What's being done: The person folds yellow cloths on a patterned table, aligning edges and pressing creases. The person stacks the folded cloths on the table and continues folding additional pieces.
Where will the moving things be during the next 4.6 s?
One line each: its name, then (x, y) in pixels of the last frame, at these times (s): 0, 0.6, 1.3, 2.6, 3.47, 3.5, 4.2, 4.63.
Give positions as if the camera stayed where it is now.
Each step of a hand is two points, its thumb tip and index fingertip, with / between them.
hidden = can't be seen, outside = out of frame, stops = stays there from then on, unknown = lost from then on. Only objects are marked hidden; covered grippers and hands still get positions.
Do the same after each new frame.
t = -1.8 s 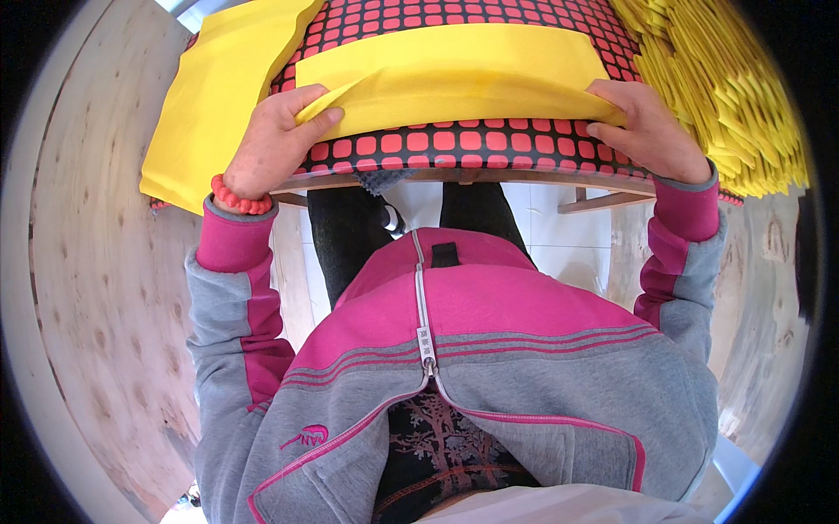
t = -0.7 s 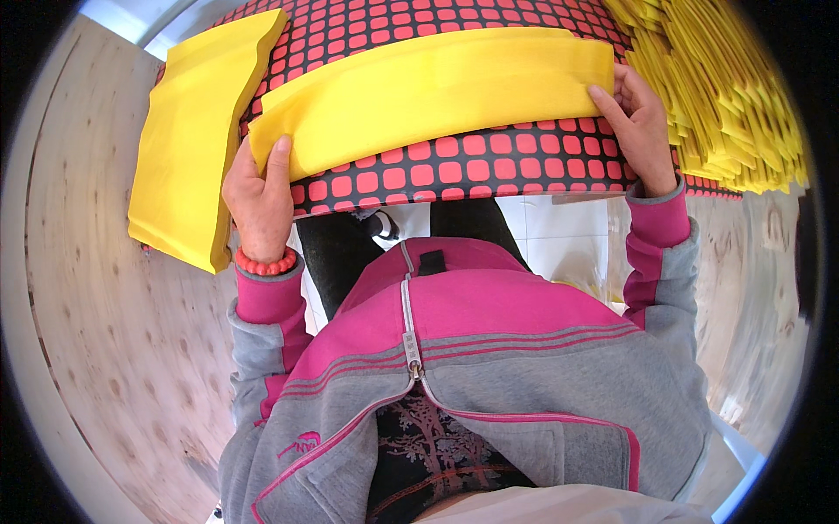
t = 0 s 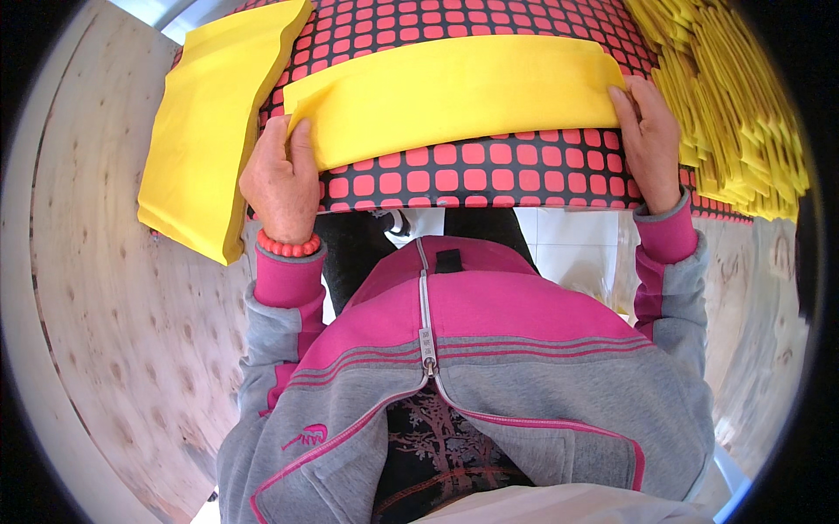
yellow folded cloth: (459, 89) (450, 92) (443, 92) (471, 88) (476, 90) (475, 90) (473, 91) (448, 93)
left hand: (302, 124)/(297, 129) (295, 115)/(290, 120) (419, 139)/(403, 90) (465, 113)/(446, 65) (471, 121)/(458, 70) (472, 120)/(457, 70) (466, 112)/(454, 67) (471, 109)/(459, 66)
right hand: (617, 92)/(617, 86) (612, 85)/(620, 60) (611, 84)/(618, 58) (499, 159)/(510, 133) (509, 151)/(528, 128) (496, 157)/(514, 133) (590, 146)/(608, 133) (549, 63)/(537, 33)

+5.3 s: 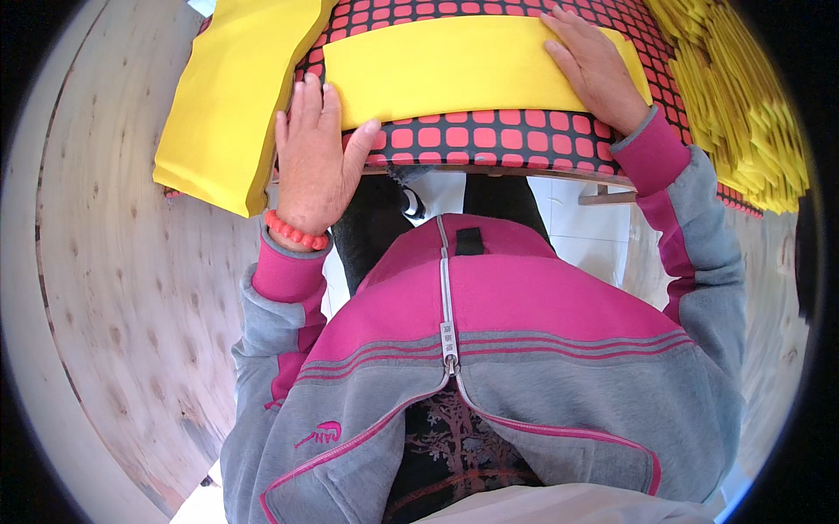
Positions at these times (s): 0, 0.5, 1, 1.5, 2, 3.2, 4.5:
yellow folded cloth: (482, 64) (486, 65) (493, 63) (496, 64) (499, 63) (497, 171) (451, 13)
left hand: (372, 123)/(328, 83) (521, 66)/(479, 11) (399, 77)/(354, 37) (397, 76)/(355, 38) (394, 81)/(352, 40) (470, 175)/(497, 151) (427, 36)/(441, 31)
right hand: (555, 47)/(549, 16) (553, 46)/(545, 15) (615, 53)/(612, 27) (428, 66)/(424, 37) (619, 58)/(619, 32) (487, 63)/(454, 86) outside

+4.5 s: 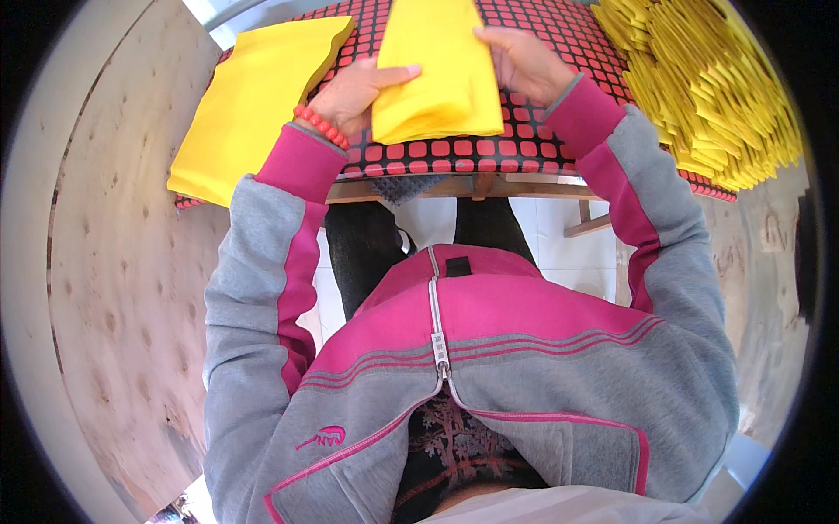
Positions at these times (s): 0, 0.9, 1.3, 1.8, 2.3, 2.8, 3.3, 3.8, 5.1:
yellow folded cloth: (434, 52) (438, 68) (437, 73) (440, 80) (440, 83) (437, 75) (433, 73) (434, 64) (509, 114)
left hand: (415, 70)/(426, 68) (457, 177)/(446, 118) (447, 193)/(455, 130) (437, 179)/(464, 151) (433, 178)/(465, 153) (429, 171)/(459, 150) (410, 227)/(421, 214) (401, 197)/(427, 197) (546, 203)/(547, 212)
right hand: (473, 27)/(451, 34) (458, 47)/(447, 33) (418, 90)/(394, 72) (414, 25)/(399, 12) (416, 7)/outside (429, 104)/(402, 82) (457, 185)/(421, 153) (450, 166)/(429, 144) (552, 197)/(539, 189)

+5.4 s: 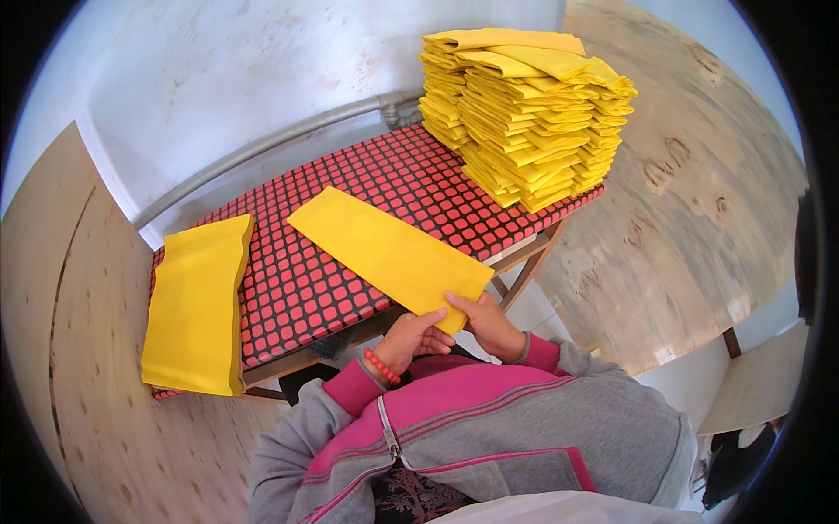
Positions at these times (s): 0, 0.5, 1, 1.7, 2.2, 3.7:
yellow folded cloth: (389, 254) (436, 278) (469, 308) (502, 204) (503, 202) (538, 65)
left hand: (440, 309)/(448, 324) (395, 290)/(423, 287) (332, 301)/(363, 294) (370, 233)/(391, 218) (374, 259)/(376, 226) (475, 54)/(477, 68)
right hand: (448, 293)/(440, 285) (525, 298)/(509, 279) (564, 293)/(543, 271) (618, 161)/(599, 140) (623, 161)/(604, 138) (605, 65)/(605, 74)

